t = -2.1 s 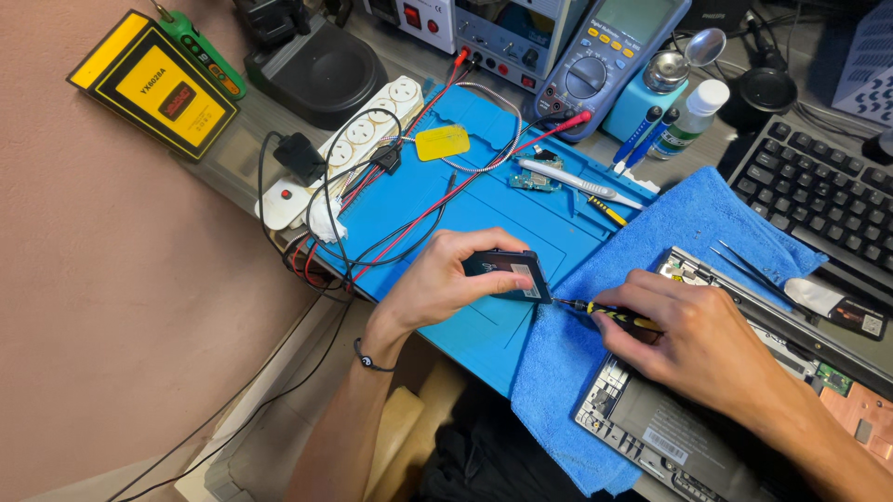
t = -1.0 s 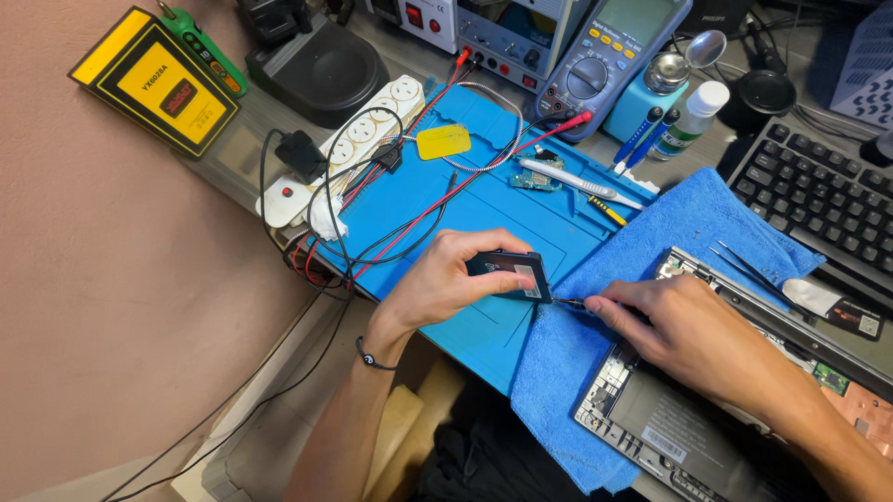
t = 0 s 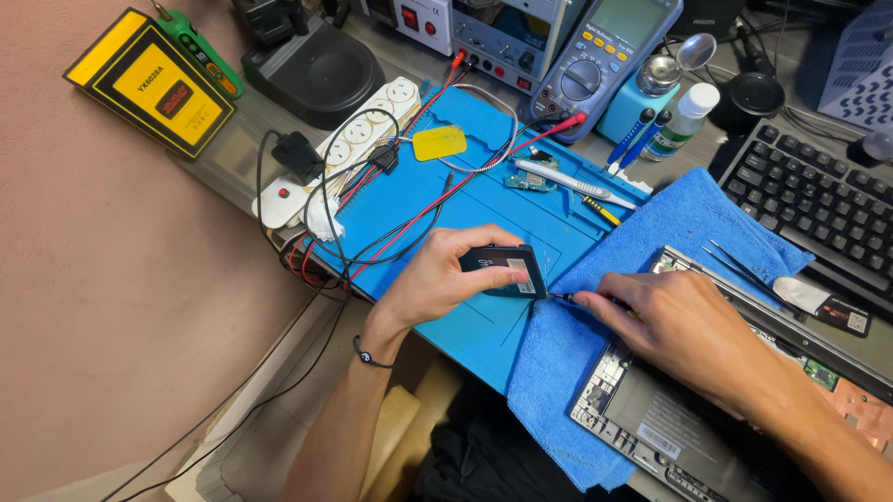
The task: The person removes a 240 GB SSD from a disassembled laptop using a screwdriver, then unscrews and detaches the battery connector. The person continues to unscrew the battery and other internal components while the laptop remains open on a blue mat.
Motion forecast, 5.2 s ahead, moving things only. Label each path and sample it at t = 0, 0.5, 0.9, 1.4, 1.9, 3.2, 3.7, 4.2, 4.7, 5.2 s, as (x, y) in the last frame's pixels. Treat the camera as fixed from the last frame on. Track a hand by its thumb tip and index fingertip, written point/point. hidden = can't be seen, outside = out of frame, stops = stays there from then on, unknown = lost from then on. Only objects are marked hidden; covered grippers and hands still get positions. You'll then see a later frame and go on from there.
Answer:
black 240 GB SSD: (505, 271) (503, 267) (499, 260) (462, 228) (456, 221) (543, 254) (510, 249) (505, 263) stops
black and yellow screwdriver: (597, 303) (597, 297) (597, 274) (592, 265) (552, 259) (656, 246) (602, 250) (595, 286) stops
thin metal mounting bracket: (533, 305) (540, 259) (542, 259) (540, 261) (539, 259) hidden (555, 256) stops
left hand: (522, 278)/(525, 259) (525, 275)/(523, 252) (520, 266)/(516, 246) (479, 227)/(469, 205) (470, 217)/(463, 199) (541, 266)/(512, 238) (524, 246)/(514, 229) (540, 275)/(532, 253) (538, 278)/(530, 256) (537, 279)/(529, 259)
right hand: (584, 306)/(612, 316) (579, 318)/(604, 285) (586, 288)/(593, 274) (589, 283)/(583, 258) (552, 266)/(548, 260) (586, 246)/(587, 223) (594, 261)/(586, 254) (587, 299)/(579, 275) (585, 297)/(572, 276) (585, 296)/(570, 282)

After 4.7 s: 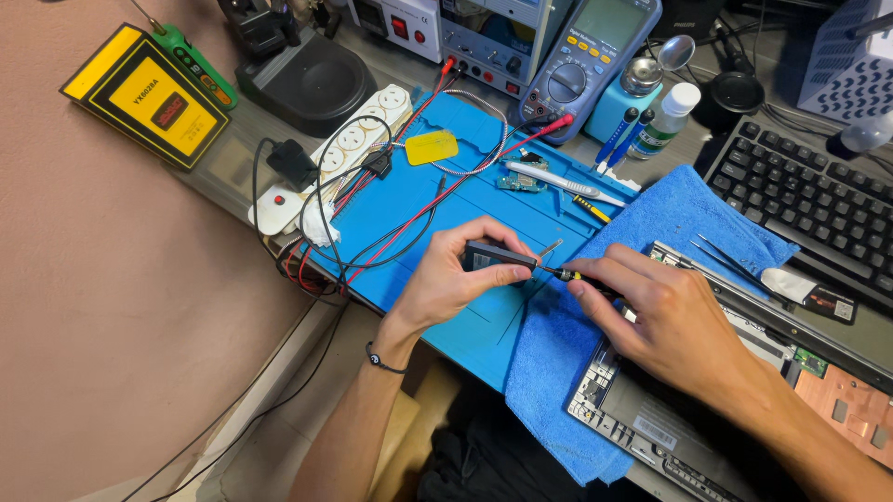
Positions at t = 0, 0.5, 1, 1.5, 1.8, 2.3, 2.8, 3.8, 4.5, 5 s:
black 240 GB SSD: (498, 259) (498, 260) (499, 261) (500, 261) (501, 260) (501, 257) (500, 252) (490, 249) (484, 242) (485, 244)
black and yellow screwdriver: (586, 280) (583, 280) (571, 277) (570, 273) (574, 262) (587, 257) (595, 266) (576, 282) (554, 275) (546, 276)
left hand: (531, 275)/(522, 253) (530, 275)/(521, 256) (531, 275)/(520, 255) (532, 274)/(522, 254) (531, 266)/(519, 247) (530, 262)/(518, 244) (519, 270)/(505, 251) (514, 265)/(502, 246) (505, 254)/(503, 241) (504, 257)/(503, 241)
right hand: (577, 291)/(564, 271) (577, 290)/(563, 277) (573, 275)/(576, 314) (578, 272)/(608, 295) (580, 257)/(601, 280) (575, 267)/(582, 251) (582, 277)/(581, 259) (569, 290)/(560, 278) (559, 276)/(573, 286) (557, 272)/(585, 289)

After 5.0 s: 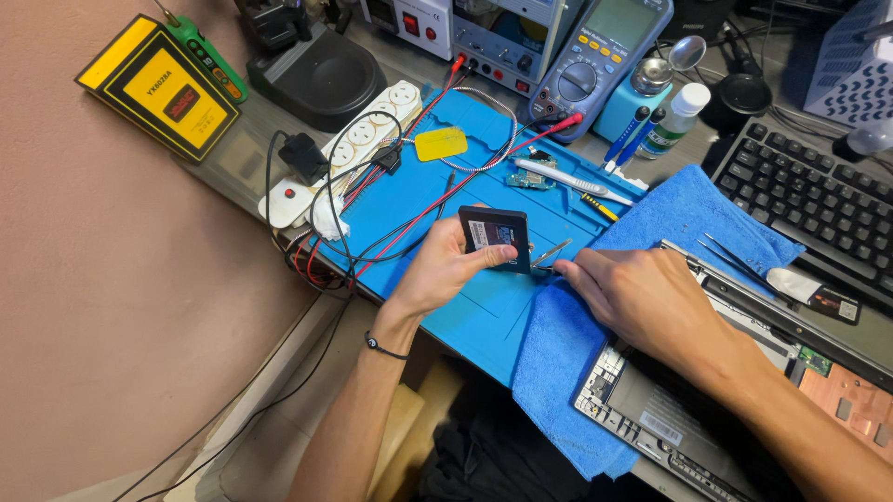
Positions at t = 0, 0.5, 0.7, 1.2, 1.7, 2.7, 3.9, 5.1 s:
black 240 GB SSD: (495, 238) (488, 232) (489, 232) (488, 240) (476, 248) (497, 240) (503, 236) (500, 226)
black and yellow screwdriver: (555, 272) (566, 272) (565, 273) (582, 291) (577, 299) (588, 287) (586, 275) (594, 252)
thin metal mounting bracket: hidden hidden hidden hidden (519, 267) (533, 258) hidden (550, 256)
left hand: (515, 252)/(514, 236) (510, 240)/(515, 227) (514, 244)/(519, 229) (508, 259)/(499, 241) (513, 272)/(498, 249) (520, 257)/(508, 240) (526, 248)/(510, 235) (521, 234)/(515, 217)
right hand: (567, 268)/(594, 285) (554, 278)/(572, 272) (555, 280)/(570, 270) (570, 307)/(581, 295) (593, 320)/(578, 289) (578, 307)/(596, 286) (570, 290)/(615, 287) (560, 271)/(557, 255)

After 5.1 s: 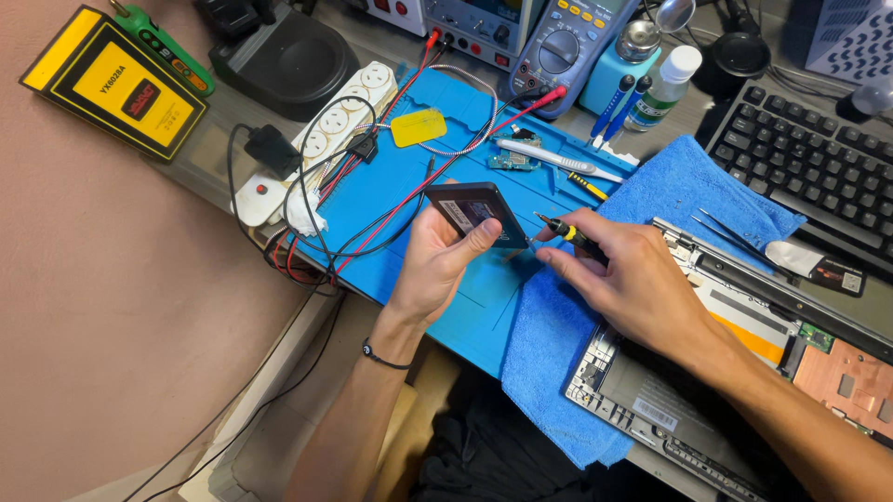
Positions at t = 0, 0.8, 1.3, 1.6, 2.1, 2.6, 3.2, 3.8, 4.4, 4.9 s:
black 240 GB SSD: (477, 215) (479, 221) (482, 222) (482, 221) (411, 185) (434, 190) (531, 237) (450, 160) (478, 172) (478, 172)
black and yellow screwdriver: (578, 237) (571, 243) (570, 246) (568, 248) (538, 247) (580, 242) (744, 355) (838, 408) outside outside
thin metal mounting bracket: (534, 243) (541, 244) (538, 239) (529, 244) (514, 251) (534, 235) stops
left hand: (499, 222)/(494, 204) (502, 233)/(487, 215) (505, 233)/(490, 216) (505, 231)/(490, 213) (437, 190)/(423, 168) (455, 199)/(445, 170) (531, 232)/(534, 207) (439, 150)/(441, 114) (536, 204)/(541, 194) (797, 274)/(787, 272)
right hand: (543, 259)/(540, 242) (542, 257)/(538, 242) (545, 259)/(539, 237) (544, 256)/(540, 245) (550, 245)/(544, 242) (591, 252)/(569, 231) (727, 359)/(711, 342) (791, 392)/(786, 379) outside/(881, 394) outside

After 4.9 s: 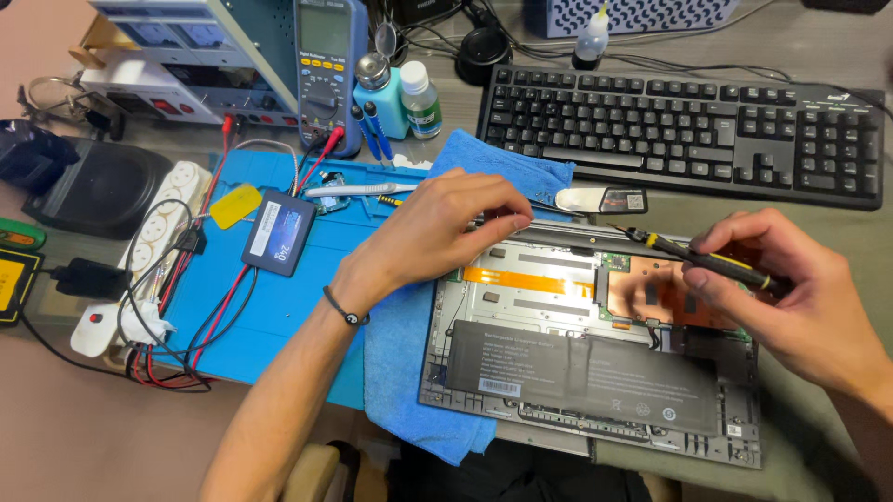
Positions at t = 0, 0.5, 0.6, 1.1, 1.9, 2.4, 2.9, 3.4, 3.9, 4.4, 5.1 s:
black and yellow screwdriver: (712, 261) (771, 234) (757, 245) (781, 252) (879, 210) (865, 203) (845, 208) (851, 199) (825, 210) (808, 254) (662, 328)
left hand: (526, 222)/(528, 222) (485, 182)/(487, 175) (483, 182)/(485, 177) (501, 194)/(484, 195) (537, 227)/(525, 226) (538, 223)/(530, 224) (544, 217)/(533, 222) (547, 219)/(530, 224) (543, 214)/(528, 218) (534, 199)/(497, 218) (519, 385)/(513, 371)
right hand: (696, 280)/(708, 251) (772, 220)/(775, 223) (780, 221)/(775, 234) (823, 210)/(794, 253) outside/(884, 206) (869, 175)/(865, 196) (842, 178)/(841, 199) (844, 173)/(848, 196) (819, 179)/(817, 194) (762, 250)/(804, 256) (647, 338)/(646, 317)

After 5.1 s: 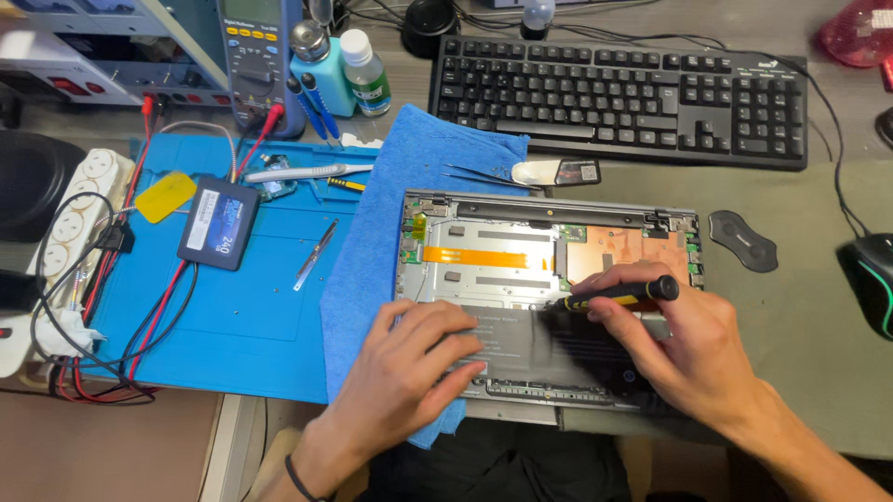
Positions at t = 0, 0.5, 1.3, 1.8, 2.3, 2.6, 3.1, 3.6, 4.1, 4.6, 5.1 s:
black and yellow screwdriver: (617, 296) (591, 295) (582, 298) (568, 292) (557, 296) (561, 289) (559, 295) (561, 288) (564, 288) (570, 278) (570, 289)
left hand: (482, 364)/(476, 350) (475, 366)/(471, 353) (473, 367)/(470, 354) (476, 367)/(472, 349) (475, 368)/(471, 350) (474, 368)/(470, 352) (471, 368)/(468, 355) (469, 369)/(468, 357) (534, 314)/(560, 259) (545, 300)/(565, 277) (542, 316)/(554, 279)
right hand: (603, 307)/(601, 287) (577, 300)/(582, 285) (562, 303)/(569, 288) (539, 308)/(559, 287) (530, 314)/(559, 290) (531, 307)/(562, 290) (537, 317)/(556, 299) (550, 314)/(557, 269) (558, 307)/(582, 278) (561, 289)/(589, 276) (574, 306)/(594, 280)

